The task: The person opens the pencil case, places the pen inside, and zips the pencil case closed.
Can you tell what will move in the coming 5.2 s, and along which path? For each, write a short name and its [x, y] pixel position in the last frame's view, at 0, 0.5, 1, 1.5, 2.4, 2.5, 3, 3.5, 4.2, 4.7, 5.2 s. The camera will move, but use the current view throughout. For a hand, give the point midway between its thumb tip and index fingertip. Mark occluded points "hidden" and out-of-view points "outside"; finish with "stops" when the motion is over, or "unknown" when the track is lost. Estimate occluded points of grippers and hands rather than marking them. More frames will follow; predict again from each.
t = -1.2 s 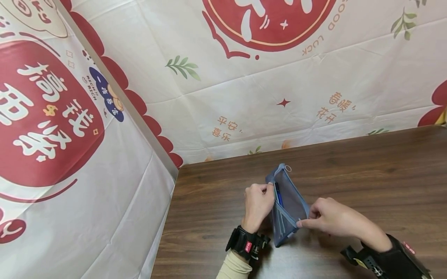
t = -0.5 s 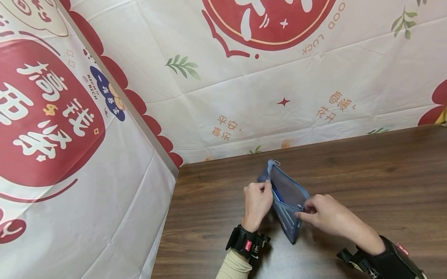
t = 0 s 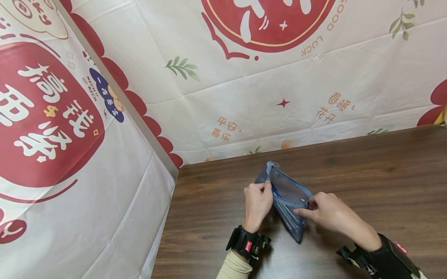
blue mesh pencil case: [286, 201] [285, 196] [286, 192] [294, 194] [300, 201] [300, 200] [301, 199] [303, 207] [314, 204] stops
left hand: [275, 190] [276, 190] [277, 186] [268, 183] [268, 193] [268, 194] [272, 199] [276, 200] [283, 203] stops
right hand: [309, 214] [311, 208] [320, 208] [335, 206] [346, 204] [346, 203] [347, 193] [296, 193] [281, 195] stops

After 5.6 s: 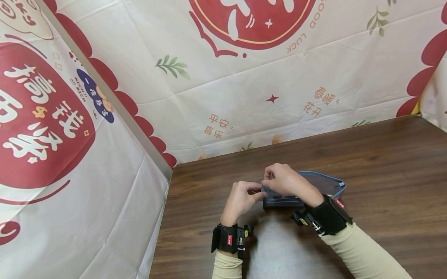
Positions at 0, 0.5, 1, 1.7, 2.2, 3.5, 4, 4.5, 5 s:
blue mesh pencil case: [303, 191] [302, 191] [301, 191] [299, 192] [299, 192] [291, 194] [288, 194] stops
left hand: [273, 192] [272, 190] [272, 190] [270, 190] [270, 190] [262, 189] [259, 189] [258, 190] [256, 190]
right hand: [271, 184] [271, 185] [276, 184] [283, 183] [286, 183] [306, 180] [313, 179] [317, 178] [322, 175]

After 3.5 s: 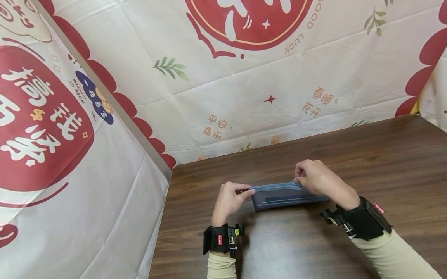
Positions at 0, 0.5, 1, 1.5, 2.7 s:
left hand: [260, 190] [258, 190] [257, 191] [254, 191] [252, 185]
right hand: [304, 181] [311, 180] [315, 178] [321, 175] [323, 172]

